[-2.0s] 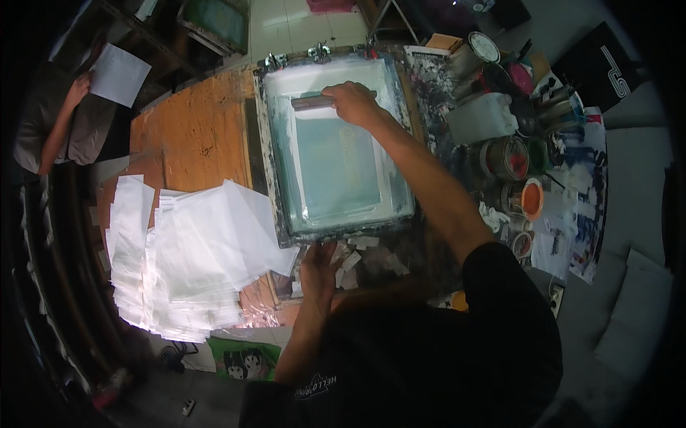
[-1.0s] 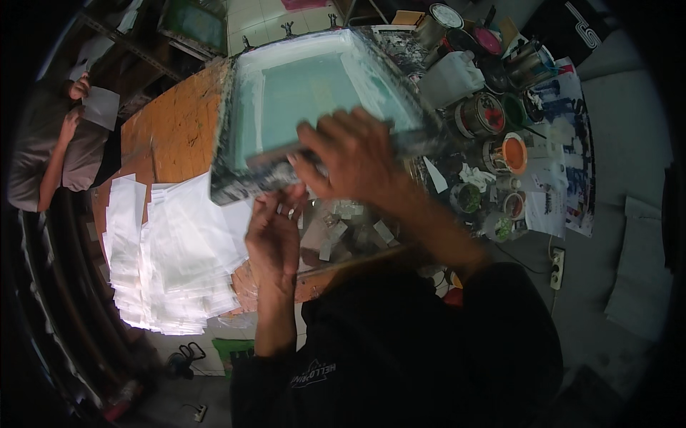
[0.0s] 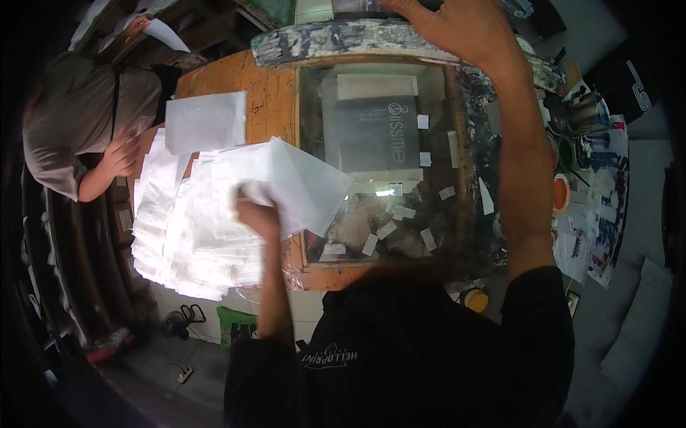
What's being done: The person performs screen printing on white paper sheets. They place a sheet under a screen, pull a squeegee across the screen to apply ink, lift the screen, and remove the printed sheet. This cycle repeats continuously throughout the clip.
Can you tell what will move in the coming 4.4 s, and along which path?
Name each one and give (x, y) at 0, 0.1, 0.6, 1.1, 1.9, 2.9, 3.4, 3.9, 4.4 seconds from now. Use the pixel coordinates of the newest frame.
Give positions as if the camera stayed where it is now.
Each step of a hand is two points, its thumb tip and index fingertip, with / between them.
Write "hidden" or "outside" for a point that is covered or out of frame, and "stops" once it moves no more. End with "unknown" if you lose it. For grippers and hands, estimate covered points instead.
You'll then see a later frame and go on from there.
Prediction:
wooden squeegee: (391, 4) (390, 7) (387, 21) (397, 15) (385, 161) (399, 172) (412, 9) outside (391, 7)
hinged screen printing frame: (397, 34) (393, 33) (389, 42) (395, 37) (383, 118) (393, 115) (406, 47) (384, 32) (398, 45)
white sheet: (300, 186) (303, 189) (396, 129) (399, 137) hidden hidden (399, 129) (144, 75) (144, 75)
white sheet: hidden hidden (284, 186) (284, 186) (284, 186) (284, 186) (284, 186) (284, 186) (386, 126)
left hand: (264, 189)/(242, 188) (329, 192)/(306, 179) (393, 164)/(384, 139) (392, 176)/(382, 155) (344, 196)/(353, 203) (344, 200)/(353, 200) (342, 97)/(342, 94) (221, 171)/(199, 171) (399, 160)/(393, 138)
right hand: outside outside outside/(409, 17) outside/(408, 9) (389, 169)/(375, 147) (387, 179)/(381, 150) outside outside outside

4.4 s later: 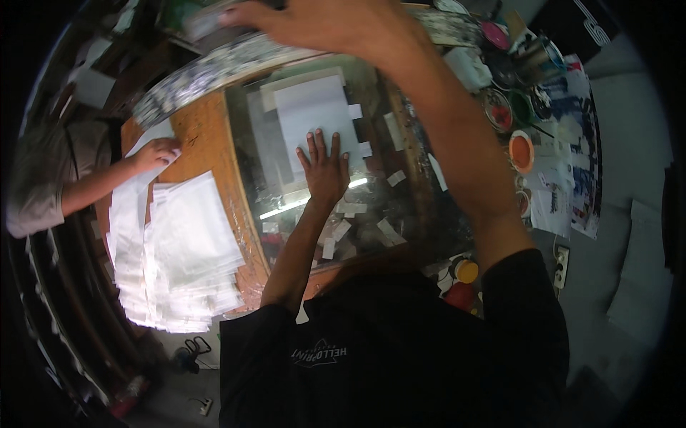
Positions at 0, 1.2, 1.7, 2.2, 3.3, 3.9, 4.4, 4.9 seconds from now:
wooden squeegee: (263, 13) (310, 90) (311, 100) (328, 188) hidden hidden hidden hidden
hinged screen printing frame: (295, 45) (311, 122) (311, 122) (316, 122) (254, 48) (267, 31) (292, 38) (284, 42)
white sheet: (318, 126) hidden hidden hidden (205, 154) (127, 68) stops
white sheet: hidden (200, 225) (200, 225) (200, 225) hidden (214, 217) (267, 164) (245, 175)
left hand: (341, 157)/(330, 136) (296, 214)/(304, 209) (297, 218)/(306, 212) (296, 213)/(303, 208) (179, 172)/(177, 171) (232, 225)/(206, 224) (343, 155)/(321, 131) (276, 198)/(261, 179)
right hand: (245, 10)/outside (319, 95)/(308, 88) (315, 106)/(304, 103) (334, 196)/(320, 183) (223, 13)/(266, 10) (236, 2)/outside (208, 10)/(283, 16) (218, 5)/(278, 11)

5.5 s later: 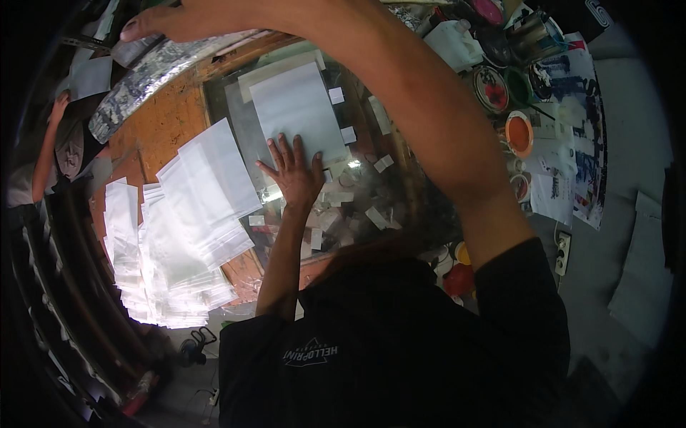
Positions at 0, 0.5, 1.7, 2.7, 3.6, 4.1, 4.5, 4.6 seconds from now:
wooden squeegee: (198, 26) (200, 19) (282, 60) outside (198, 5) (194, 8) (246, 35) (281, 125)
hinged screen printing frame: (241, 37) (252, 32) (296, 109) (227, 40) (220, 30) (229, 28) (258, 73) (277, 95)
white sheet: (299, 122) (301, 128) hidden (292, 127) (127, 190) stops
white sheet: (218, 174) (218, 174) (218, 174) (218, 174) (277, 122) (297, 125) (295, 128) hidden
left hand: (316, 156)/(298, 136) (322, 164)/(300, 143) (279, 200)/(294, 200) (256, 94)/(253, 92) (316, 151)/(294, 132) (319, 165)/(301, 147) (310, 172)/(294, 149) (278, 199)/(265, 174)
right hand: (146, 19)/(207, 5) (178, 30)/(228, 21) (286, 67)/(268, 49) (180, 9)/outside (173, 0)/outside outside (205, 62)/(220, 22) (257, 127)/(256, 84)

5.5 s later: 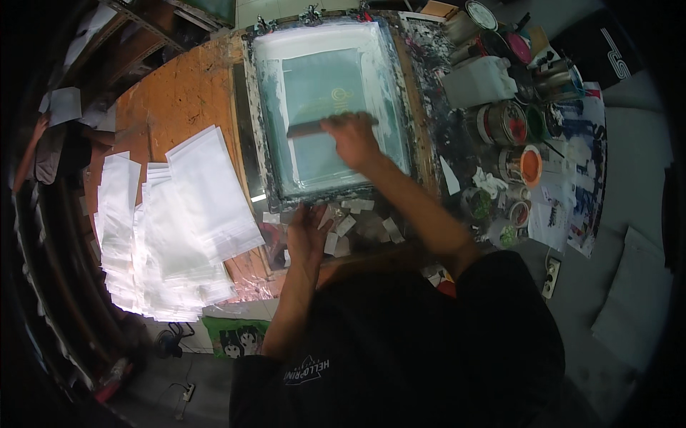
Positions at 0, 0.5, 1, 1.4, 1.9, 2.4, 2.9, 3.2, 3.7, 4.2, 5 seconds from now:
wooden squeegee: (332, 125) (343, 178) (290, 10) outside outside outside outside (343, 158) (335, 152) (327, 57) (327, 20)
hinged screen printing frame: (328, 112) (334, 108) (314, 51) (287, 4) outside (340, 6) (335, 24) (340, 106) (330, 107) (328, 110) (335, 58)
white sheet: hidden hidden (341, 131) (262, 124) (67, 64) (67, 64) (67, 64) (67, 64) (67, 64) (67, 64) hidden
white sheet: (212, 193) (212, 193) (212, 193) (228, 178) (251, 159) (353, 116) (352, 137) hidden hidden hidden (342, 140)
left hand: (300, 204)/(309, 198) (298, 208)/(306, 200) (278, 89)/(274, 84) (217, 123)/(217, 122) (299, 172)/(285, 151) (340, 159)/(328, 138) (346, 173)/(333, 151) (294, 208)/(303, 191) (299, 198)/(309, 199) (297, 202)/(307, 201) (262, 97)/(264, 88)
right hand: (340, 135)/(325, 126) (342, 189)/(335, 171) (294, 3)/(340, 16) outside outside outside outside (328, 161)/(331, 136) (339, 156)/(320, 136) (327, 69)/(313, 47) (293, 32)/outside

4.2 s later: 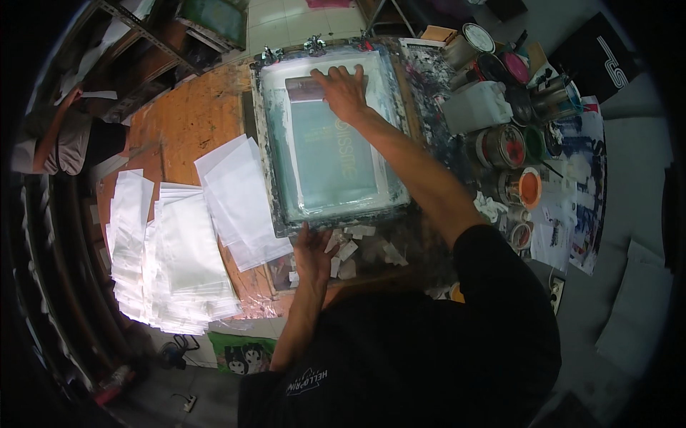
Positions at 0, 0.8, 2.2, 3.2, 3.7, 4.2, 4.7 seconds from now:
wooden squeegee: (327, 87) (312, 67) (302, 14) (327, 81) (332, 136) (342, 207) (309, 77)
hinged screen printing frame: (329, 139) (324, 100) (316, 51) (330, 140) (330, 140) (333, 137) (323, 106)
white sheet: hidden (330, 182) (201, 180) (201, 180) hidden hidden hidden
white sheet: (244, 195) (244, 195) (332, 148) hidden hidden hidden (330, 166)
left hand: (300, 228)/(311, 226) (266, 129)/(267, 120) (345, 183)/(334, 162) (308, 227)/(315, 223) (306, 233)/(314, 225) (308, 232)/(316, 225) (257, 131)/(259, 126)
right hand: (327, 98)/(313, 77) (282, 82)/(309, 46) outside/(315, 10) (331, 89)/(321, 80) (336, 145)/(325, 137) (343, 217)/(335, 202) (261, 88)/(313, 67)

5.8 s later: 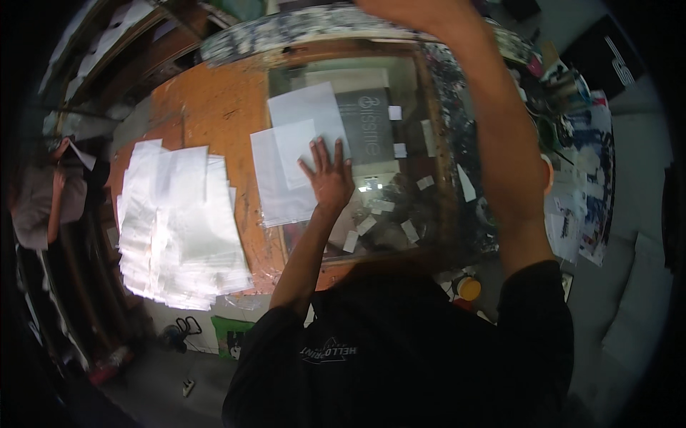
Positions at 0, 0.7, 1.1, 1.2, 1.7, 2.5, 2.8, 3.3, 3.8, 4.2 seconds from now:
wooden squeegee: hidden (359, 2) outside (357, 37) (370, 161) (355, 108) (356, 82) (382, 139) outside hidden
hinged screen printing frame: (359, 24) (352, 36) (359, 28) (368, 24) (371, 115) (357, 116) (357, 116) (374, 97) (371, 30) (363, 3)
white sheet: (310, 133) (367, 125) (371, 135) (371, 135) hidden hidden hidden hidden (365, 133) (228, 130)
left hand: (348, 163)/(337, 142) (372, 172)/(360, 152) (340, 184)/(323, 167) (314, 195)/(297, 181) (327, 194)/(334, 184) (328, 196)/(334, 201) (327, 196)/(340, 201) (322, 188)/(325, 185) (331, 95)/(328, 91) (179, 157)/(164, 161)
right hand: outside outside outside outside (354, 163)/(358, 136) (361, 110)/(346, 89) (357, 90)/(345, 70) (357, 154)/(360, 115) outside outside

